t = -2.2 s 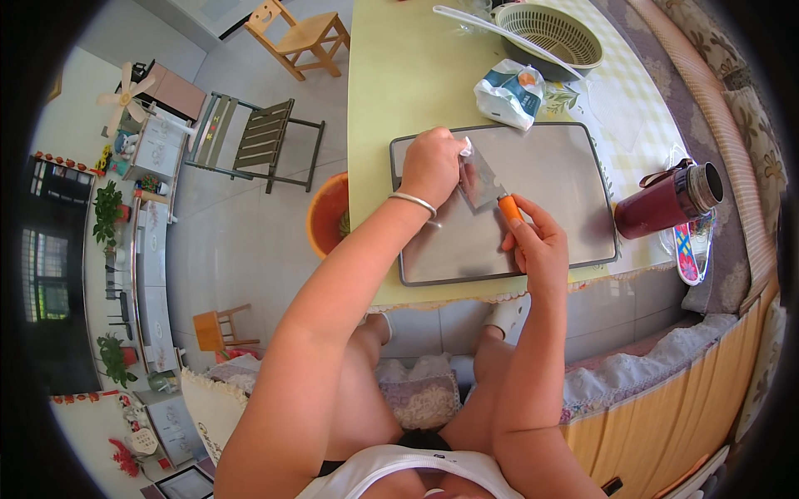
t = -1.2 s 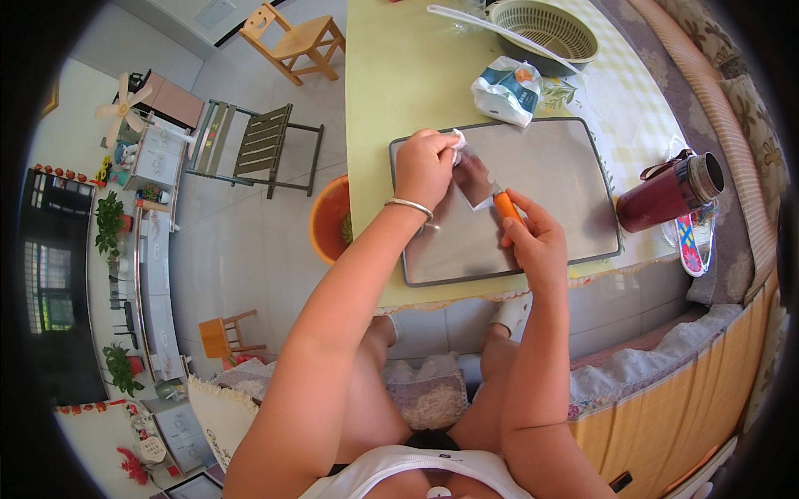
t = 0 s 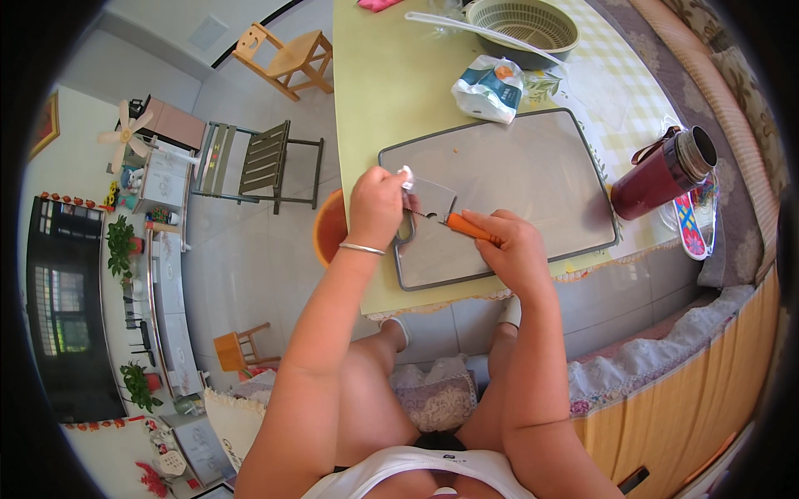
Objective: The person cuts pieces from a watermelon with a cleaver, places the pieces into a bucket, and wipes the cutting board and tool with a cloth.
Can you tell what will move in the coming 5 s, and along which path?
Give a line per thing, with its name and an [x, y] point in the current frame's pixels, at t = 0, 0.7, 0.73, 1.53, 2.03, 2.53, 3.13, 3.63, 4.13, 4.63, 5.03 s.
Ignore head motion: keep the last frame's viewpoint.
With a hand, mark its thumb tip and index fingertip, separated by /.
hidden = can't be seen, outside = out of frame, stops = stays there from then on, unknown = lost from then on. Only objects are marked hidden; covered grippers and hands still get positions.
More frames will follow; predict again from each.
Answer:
cleaver with orange handle: [443, 213] [513, 165] [516, 167] [508, 166] [510, 167] [508, 166] [504, 166] [506, 167] [510, 165] [525, 160] [556, 149]
crumpled white tissue: [404, 177] [451, 143] [468, 159] [418, 169] [420, 201] [397, 191] [399, 203] [403, 218] [437, 210] [463, 210] [453, 141]
left hand: [402, 184]/[409, 183] [447, 148]/[451, 147] [453, 158]/[460, 156] [411, 174]/[417, 170] [409, 206]/[419, 197] [391, 197]/[390, 186] [400, 219]/[401, 205] [404, 223]/[403, 216] [433, 222]/[439, 208] [460, 213]/[462, 213] [452, 148]/[452, 150]
right hand: [485, 240]/[471, 213] [529, 204]/[533, 184] [531, 204]/[534, 184] [523, 201]/[526, 182] [523, 201]/[526, 183] [522, 202]/[526, 182] [518, 201]/[524, 182] [520, 203]/[524, 183] [521, 202]/[525, 183] [541, 199]/[542, 182] [570, 196]/[571, 178]

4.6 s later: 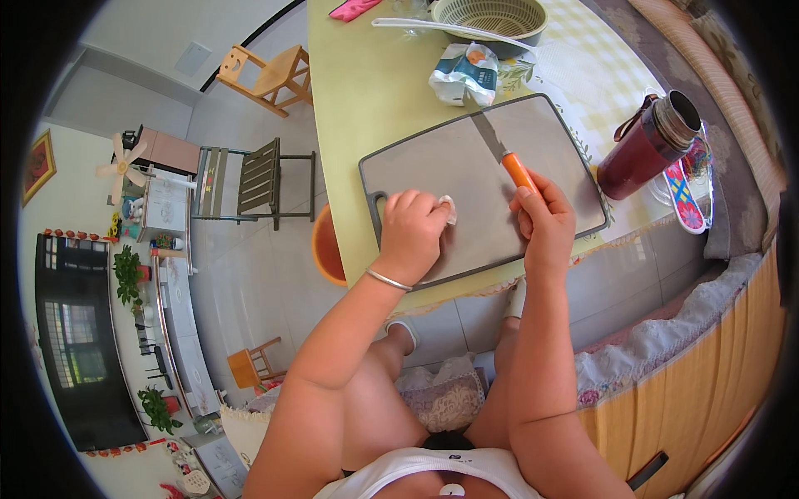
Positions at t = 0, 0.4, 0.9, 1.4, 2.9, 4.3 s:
cleaver with orange handle: [502, 152] [532, 136] [534, 138] hidden [547, 138] [590, 137]
crumpled white tissue: [447, 210] [432, 141] [442, 226] [386, 157] [433, 219] hidden
left hand: [443, 213]/[446, 213] [432, 148]/[432, 151] [440, 236]/[444, 229] [382, 166]/[386, 164] [431, 230]/[437, 222] [554, 168]/[555, 170]
right hand: [523, 190]/[523, 172] [551, 184]/[551, 165] [551, 186]/[552, 167] unknown

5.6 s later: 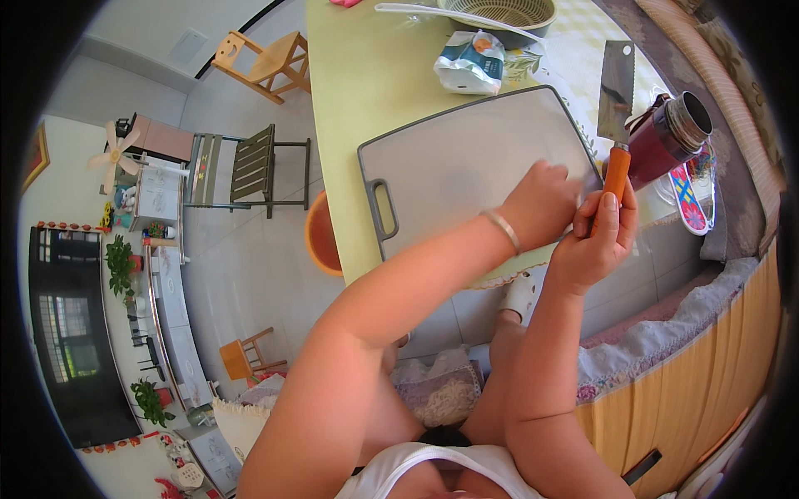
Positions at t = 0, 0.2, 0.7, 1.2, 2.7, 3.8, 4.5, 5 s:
cleaver with orange handle: [615, 130] [606, 133] [599, 134] [602, 138] [600, 139] [614, 134] [558, 128] [491, 132]
crumpled white tissue: hidden hidden [391, 141] [362, 165] [533, 164] [545, 229] [417, 256] [390, 226]
left hand: [560, 211]/[560, 213] [505, 258]/[517, 245] [385, 150]/[390, 149] [357, 170]/[362, 164] [522, 174]/[525, 169] [526, 248]/[542, 239] [411, 268]/[421, 260] [378, 233]/[379, 220]
right hand: [610, 195]/[618, 172] [602, 190]/[609, 170] [598, 187]/[603, 169] [603, 186]/[604, 171] [601, 187]/[601, 173] [614, 195]/[616, 172] [569, 182]/[568, 162] [531, 180]/[518, 163]

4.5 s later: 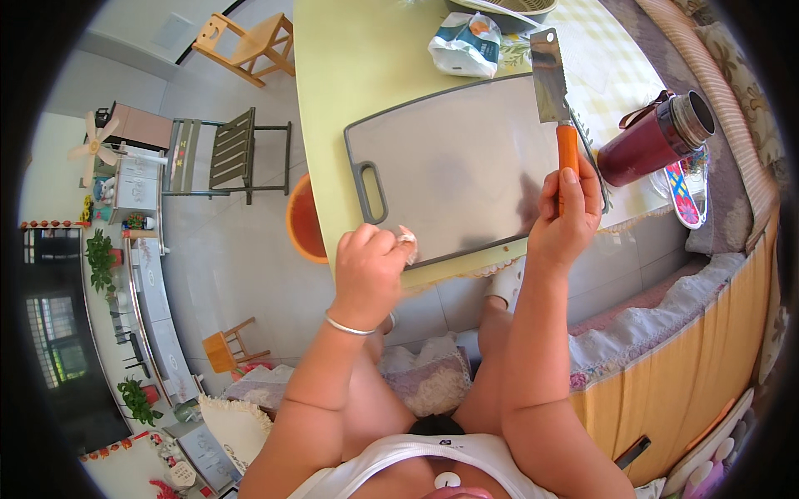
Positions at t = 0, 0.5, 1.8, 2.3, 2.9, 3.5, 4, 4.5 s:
cleaver with orange handle: [558, 115] [489, 115] [468, 136] [468, 138] [453, 142] stops
crumpled white tissue: [407, 242] [380, 210] hidden hidden hidden hidden hidden hidden
left hand: [401, 255]/[412, 247] [367, 218]/[368, 204] [282, 204]/[288, 209] [263, 227]/[266, 220] [229, 417]/[320, 387] [187, 312]/[248, 246] [262, 212]/[289, 210] [283, 210]/[283, 207]
right hand: [569, 170]/[568, 150] [530, 166]/[516, 148] [492, 182]/[494, 155] [490, 182]/[489, 157] [480, 180]/[463, 171] [501, 184]/[484, 173] [497, 180]/[484, 171] [543, 176]/[533, 166]

